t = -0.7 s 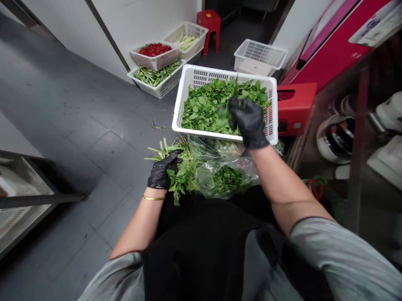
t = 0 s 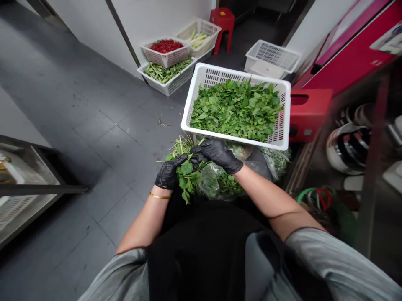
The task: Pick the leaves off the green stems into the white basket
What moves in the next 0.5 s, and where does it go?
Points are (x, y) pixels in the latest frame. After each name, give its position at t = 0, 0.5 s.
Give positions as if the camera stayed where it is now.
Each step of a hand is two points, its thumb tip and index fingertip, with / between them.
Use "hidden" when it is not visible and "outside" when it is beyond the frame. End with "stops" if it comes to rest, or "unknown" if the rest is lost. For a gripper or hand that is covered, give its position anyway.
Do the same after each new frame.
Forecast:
left hand: (186, 157)/(184, 155) (197, 167)/(193, 165)
right hand: (194, 146)/(196, 152) (223, 137)/(220, 146)

